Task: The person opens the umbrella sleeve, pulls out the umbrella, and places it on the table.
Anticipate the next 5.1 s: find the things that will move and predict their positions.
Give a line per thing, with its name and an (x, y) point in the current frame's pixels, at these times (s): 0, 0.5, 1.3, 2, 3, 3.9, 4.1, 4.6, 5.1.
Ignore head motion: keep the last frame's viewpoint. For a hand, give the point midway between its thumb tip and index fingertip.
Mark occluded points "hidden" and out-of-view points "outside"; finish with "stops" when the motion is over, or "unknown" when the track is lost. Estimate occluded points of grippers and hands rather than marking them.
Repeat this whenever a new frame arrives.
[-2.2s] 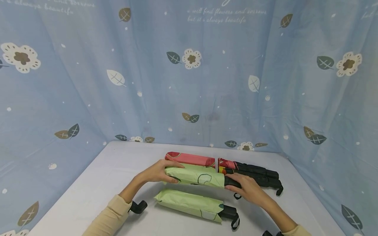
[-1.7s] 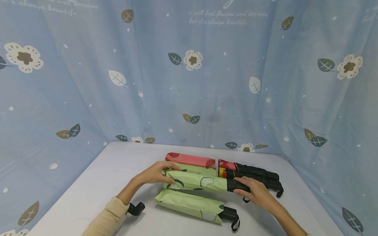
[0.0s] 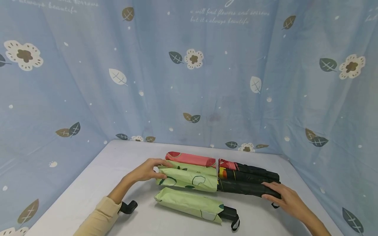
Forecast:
black and yellow folded umbrella: (246, 188) (251, 189) stops
left hand: (167, 174) (167, 174) (167, 172) (164, 170) (173, 184) (176, 200) (176, 203) stops
right hand: (263, 191) (270, 192) (272, 196) (273, 193) (254, 193) (237, 199) (234, 203) (229, 208) (227, 217)

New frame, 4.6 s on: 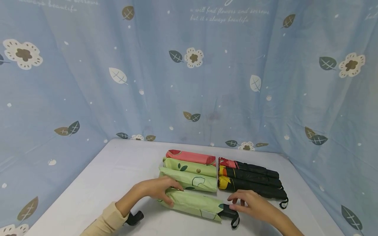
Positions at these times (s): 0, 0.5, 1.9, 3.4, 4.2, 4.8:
light green umbrella sleeve: (190, 203) (190, 203) (191, 203) (194, 184) stops
black and pink folded umbrella: (228, 211) (228, 211) (229, 207) (233, 191) stops
left hand: (177, 201) (176, 202) (177, 200) (176, 184) stops
right hand: (229, 206) (227, 215) (229, 211) (231, 192) (225, 194) (232, 193)

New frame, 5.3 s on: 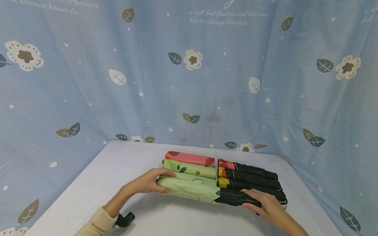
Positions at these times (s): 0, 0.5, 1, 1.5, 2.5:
black and pink folded umbrella: (235, 198) (239, 198) (245, 199) (251, 201) (252, 201)
left hand: (171, 187) (168, 187) (165, 186) (164, 186) (164, 179)
right hand: (242, 199) (253, 200) (264, 202) (271, 206) (283, 204)

